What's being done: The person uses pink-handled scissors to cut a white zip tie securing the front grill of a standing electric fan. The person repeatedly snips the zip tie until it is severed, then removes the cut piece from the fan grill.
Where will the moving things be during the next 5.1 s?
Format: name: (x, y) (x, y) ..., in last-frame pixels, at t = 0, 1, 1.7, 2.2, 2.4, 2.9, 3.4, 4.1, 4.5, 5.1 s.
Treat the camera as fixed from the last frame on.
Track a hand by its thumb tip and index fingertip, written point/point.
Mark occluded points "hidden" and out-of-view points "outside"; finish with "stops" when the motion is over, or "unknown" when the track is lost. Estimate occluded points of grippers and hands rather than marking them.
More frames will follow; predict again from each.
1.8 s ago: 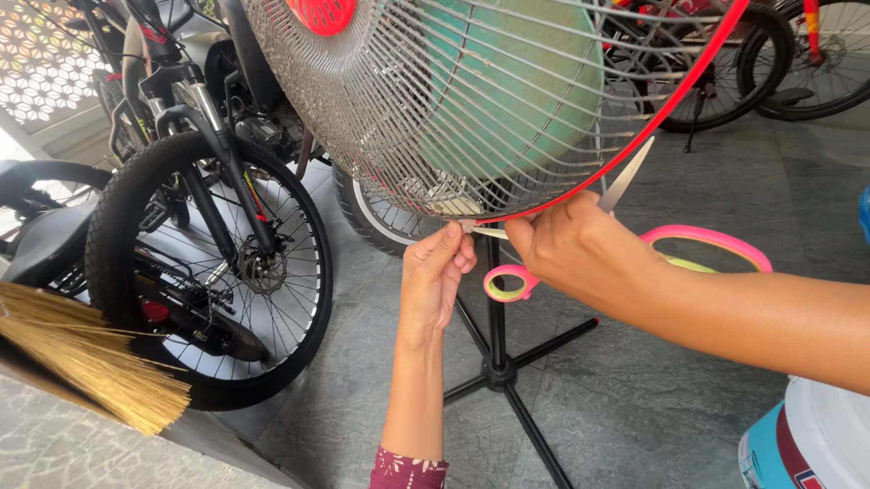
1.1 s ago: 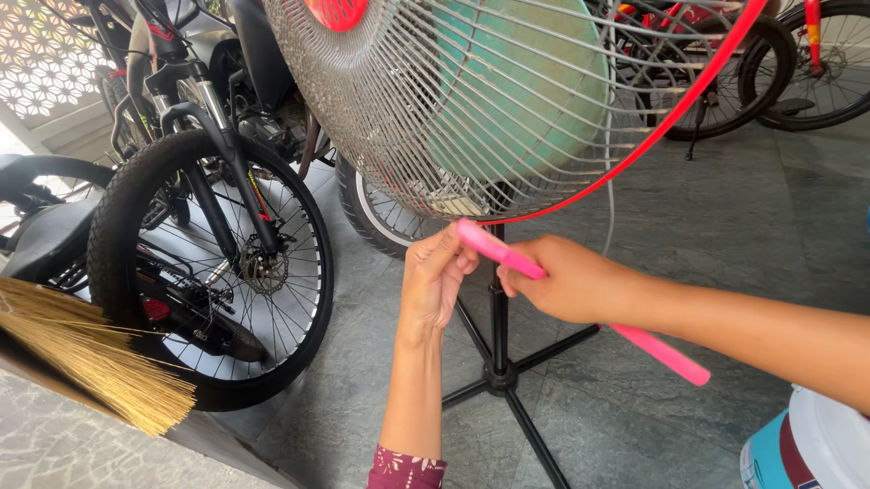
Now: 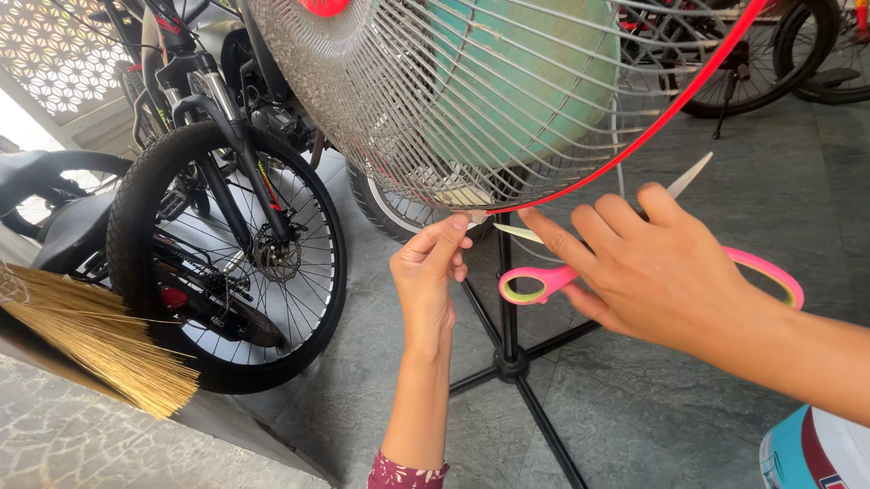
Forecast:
pink-handled scissors: (612, 254) (607, 249) (596, 228) (589, 237) (585, 242) (566, 271) (600, 248) (601, 246) (589, 240) (583, 246)
standing electric fan with red-rimmed grill: (489, 95) (471, 107) (466, 101) (476, 106) (481, 106) (486, 90) (485, 92) (482, 91) (483, 94) (499, 98)
left hand: (457, 223)/(463, 221) (451, 223)/(472, 225) (452, 223)/(473, 224) (453, 228)/(467, 239) (453, 229)/(466, 244) (456, 223)/(474, 228) (456, 223)/(476, 222) (454, 219)/(473, 224) (454, 222)/(475, 228) (457, 225)/(473, 240)
right hand: (573, 285)/(533, 205) (584, 238)/(525, 189) (607, 230)/(520, 187) (600, 234)/(525, 185) (599, 247)/(530, 202) (547, 281)/(520, 250) (607, 249)/(536, 209) (598, 241)/(527, 200) (595, 236)/(526, 191) (573, 273)/(526, 229)

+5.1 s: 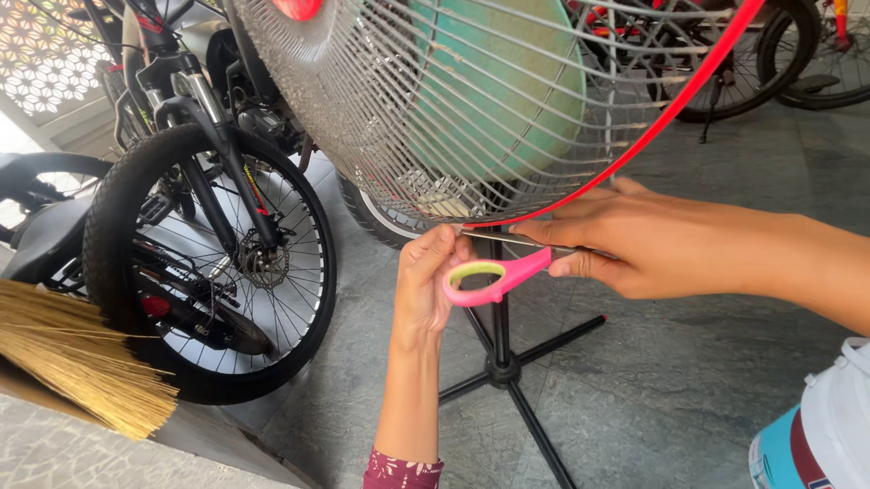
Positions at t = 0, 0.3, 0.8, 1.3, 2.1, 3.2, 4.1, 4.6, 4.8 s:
pink-handled scissors: (568, 250) (557, 260) (572, 261) (568, 255) (565, 272) (573, 258) (565, 256) stops
standing electric fan with red-rimmed grill: (483, 101) (472, 99) (483, 101) (483, 103) (480, 102) (493, 93) (485, 102) (471, 113) (460, 112)
left hand: (442, 229)/(459, 244) (439, 226)/(459, 236) (449, 227)/(472, 224) (448, 228)/(468, 230) (449, 228)/(471, 228) (449, 223)/(473, 221) (446, 228)/(470, 230) (442, 233)/(457, 248) (442, 233)/(455, 248)
right hand: (559, 278)/(511, 233) (547, 274)/(517, 265) (583, 273)/(530, 224) (576, 268)/(509, 211) (564, 294)/(527, 242) (595, 246)/(526, 215) (562, 287)/(585, 258) (587, 262)/(579, 244) (559, 275)/(573, 261)

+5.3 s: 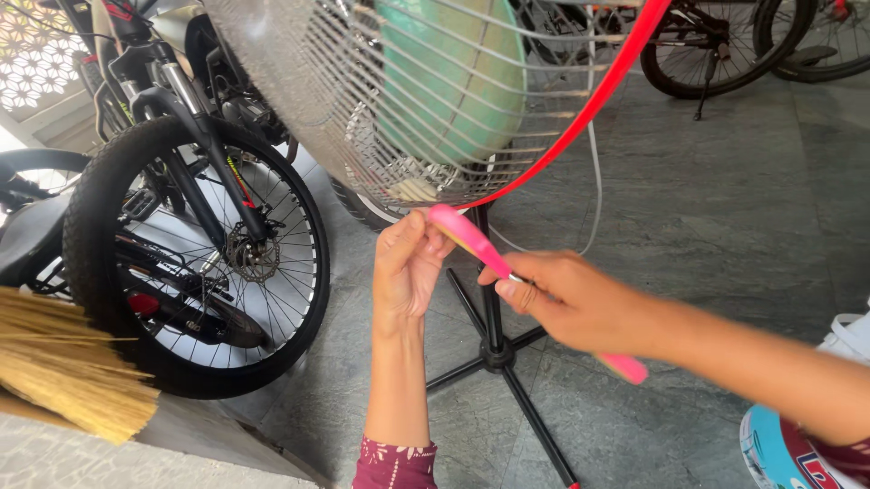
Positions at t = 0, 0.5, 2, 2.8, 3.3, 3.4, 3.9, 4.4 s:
pink-handled scissors: (517, 277) (552, 272) (533, 281) (533, 278) (519, 259) (514, 259) (513, 249) (506, 249)
standing electric fan with red-rimmed grill: (442, 90) (433, 95) (452, 98) (410, 80) (413, 81) (415, 81) (417, 78) (420, 72)
left hand: (411, 215)/(435, 226) (421, 210)/(443, 215) stops
right hand: (499, 287)/(487, 283) (545, 289)/(524, 273) (508, 251)/(490, 263) (511, 240)/(474, 235) (511, 280)/(512, 257) (503, 276)/(509, 253) (514, 266)/(514, 251) (497, 265)/(503, 240)

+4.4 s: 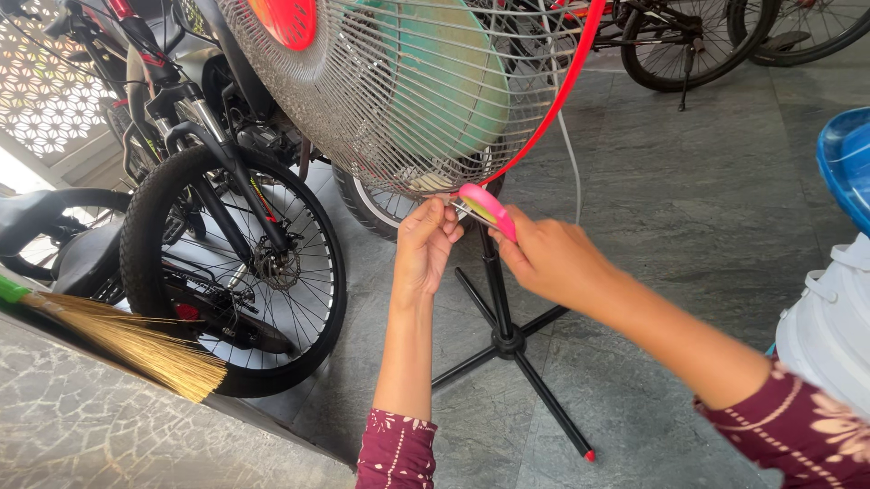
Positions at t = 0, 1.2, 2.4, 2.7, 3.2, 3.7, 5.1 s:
pink-handled scissors: (506, 227) (529, 250) (523, 273) (541, 271) (565, 244) (556, 236) (548, 204)
standing electric fan with red-rimmed grill: (427, 87) (443, 102) (443, 102) (443, 102) (443, 102) (450, 108) (448, 110)
left hand: (434, 201)/(448, 206) (512, 277)/(524, 279) (470, 210)/(505, 261) (480, 209)/(527, 258) (434, 218)/(464, 203) (433, 207)/(450, 212) (433, 208)/(447, 216)
right hand: (500, 240)/(503, 220) (520, 230)/(514, 228) (590, 332)/(612, 288) (561, 307)/(543, 247) (580, 273)/(566, 231) (569, 262)/(552, 232) (583, 221)/(571, 212)

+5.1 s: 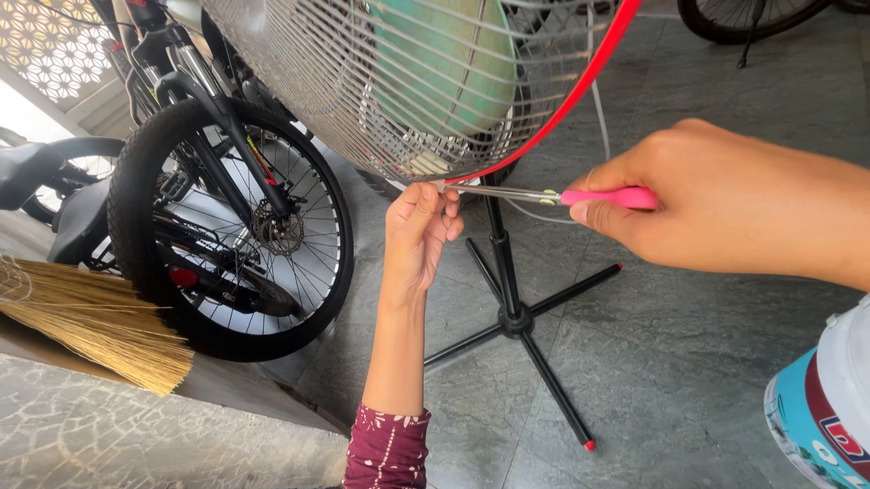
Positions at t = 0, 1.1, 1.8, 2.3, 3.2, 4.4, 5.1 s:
pink-handled scissors: (555, 197) (536, 216) (512, 260) (552, 294) (657, 214) (610, 233) (611, 226)
standing electric fan with red-rimmed grill: (426, 75) (390, 15) (394, 18) (398, 28) (367, 30) (404, 41) (399, 43)
left hand: (424, 188)/(441, 197) (423, 187)/(448, 193) (418, 184)/(441, 196) (420, 194)/(440, 184) (496, 180)/(499, 177) (429, 194)/(459, 196) (429, 193)/(456, 195)
right hand: (594, 222)/(582, 207) (555, 196)/(538, 245) (546, 270)/(510, 267) (551, 300)/(534, 304) (637, 215)/(641, 220) (557, 232)/(542, 214) (557, 231)/(532, 201)

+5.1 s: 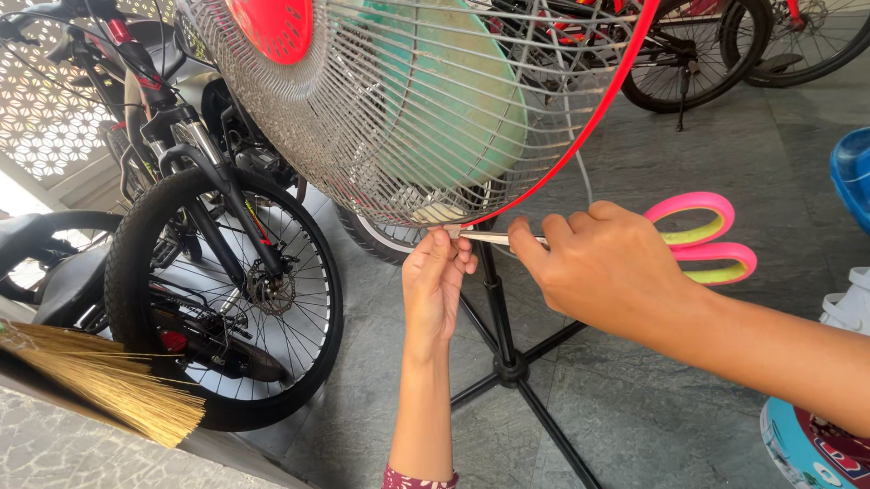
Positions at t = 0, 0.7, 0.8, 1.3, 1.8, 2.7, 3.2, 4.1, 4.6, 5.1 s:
pink-handled scissors: (598, 247) (589, 231) (591, 226) (587, 240) (586, 246) (552, 284) (591, 245) (590, 242) (590, 234) (580, 236)
right hand: (553, 255)/(531, 230) (537, 246)/(547, 241) (539, 241)/(538, 231) (522, 234)/(525, 230) (525, 259)/(520, 243) (489, 255)/(486, 243) (518, 246)/(521, 243) (520, 243)/(522, 234) (518, 237)/(520, 229) (508, 237)/(515, 239)

